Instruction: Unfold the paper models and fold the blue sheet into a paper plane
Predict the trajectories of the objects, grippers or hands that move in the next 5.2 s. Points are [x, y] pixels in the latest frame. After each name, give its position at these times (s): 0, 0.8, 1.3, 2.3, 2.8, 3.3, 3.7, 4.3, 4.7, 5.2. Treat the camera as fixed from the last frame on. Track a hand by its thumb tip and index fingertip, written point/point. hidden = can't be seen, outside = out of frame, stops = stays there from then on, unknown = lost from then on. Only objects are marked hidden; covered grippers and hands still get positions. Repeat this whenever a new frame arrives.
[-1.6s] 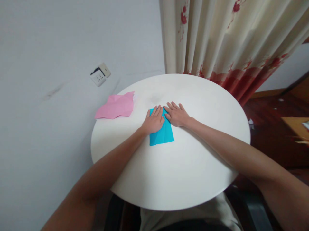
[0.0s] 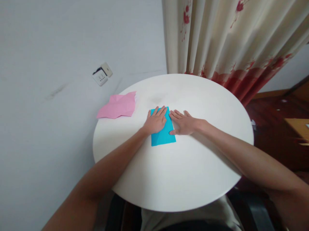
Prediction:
right hand: [169, 134]/[168, 114] [171, 135]/[168, 117] [174, 142]/[167, 116] [168, 123]/[167, 111] [172, 141]/[167, 117] [169, 115]/[168, 107] [168, 114]/[168, 106] unknown

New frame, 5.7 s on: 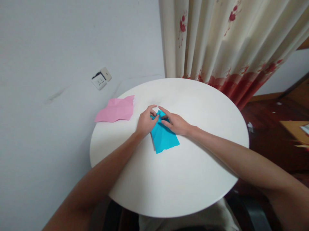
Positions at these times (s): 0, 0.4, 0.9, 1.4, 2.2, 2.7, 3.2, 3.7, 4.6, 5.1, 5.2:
left hand: [158, 116]/[158, 107] [158, 117]/[157, 110] [158, 112]/[158, 108] [163, 119]/[165, 117] [166, 123]/[167, 114] [165, 123]/[167, 114] [163, 121]/[164, 113] [163, 120]/[164, 113] [163, 122]/[165, 116] [167, 123]/[168, 114] [167, 123]/[168, 114]
right hand: [162, 122]/[159, 106] [160, 124]/[154, 111] [162, 115]/[158, 116] [178, 99]/[175, 110] [168, 121]/[166, 113] unknown

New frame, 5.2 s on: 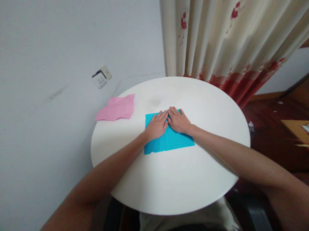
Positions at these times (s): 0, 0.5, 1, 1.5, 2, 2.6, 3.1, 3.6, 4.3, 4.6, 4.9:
right hand: [168, 118]/[168, 110] [173, 115]/[172, 108] [176, 114]/[177, 110] [175, 112]/[171, 110] [170, 123]/[167, 123] [172, 118]/[174, 110] [169, 119]/[172, 112] [169, 119]/[172, 112] [183, 125]/[179, 108] [173, 113]/[172, 104] [169, 121]/[169, 109]

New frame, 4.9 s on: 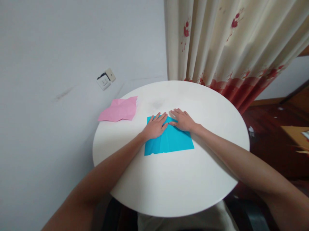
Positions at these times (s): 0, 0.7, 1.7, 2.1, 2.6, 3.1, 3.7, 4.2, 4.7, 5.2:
right hand: [169, 123]/[170, 112] [169, 124]/[171, 115] [169, 124]/[171, 117] [169, 124]/[171, 117] [170, 124]/[171, 114] [178, 128]/[175, 113] [176, 113]/[176, 114] [176, 122]/[176, 122] [176, 118]/[176, 123] [172, 121]/[169, 125]

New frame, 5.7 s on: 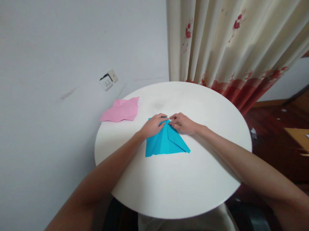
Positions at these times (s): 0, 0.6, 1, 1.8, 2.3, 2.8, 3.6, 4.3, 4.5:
left hand: [165, 123]/[170, 120] [170, 128]/[170, 118] [171, 130]/[170, 118] [171, 132]/[170, 117] [171, 132]/[166, 115] [169, 127]/[167, 116] unknown
right hand: [172, 125]/[169, 127] [173, 136]/[170, 116] [184, 147]/[171, 120] [172, 130]/[169, 116] [171, 131]/[167, 121] [171, 131]/[167, 121] [171, 131]/[168, 120] [171, 134]/[168, 121] [171, 135]/[168, 121]

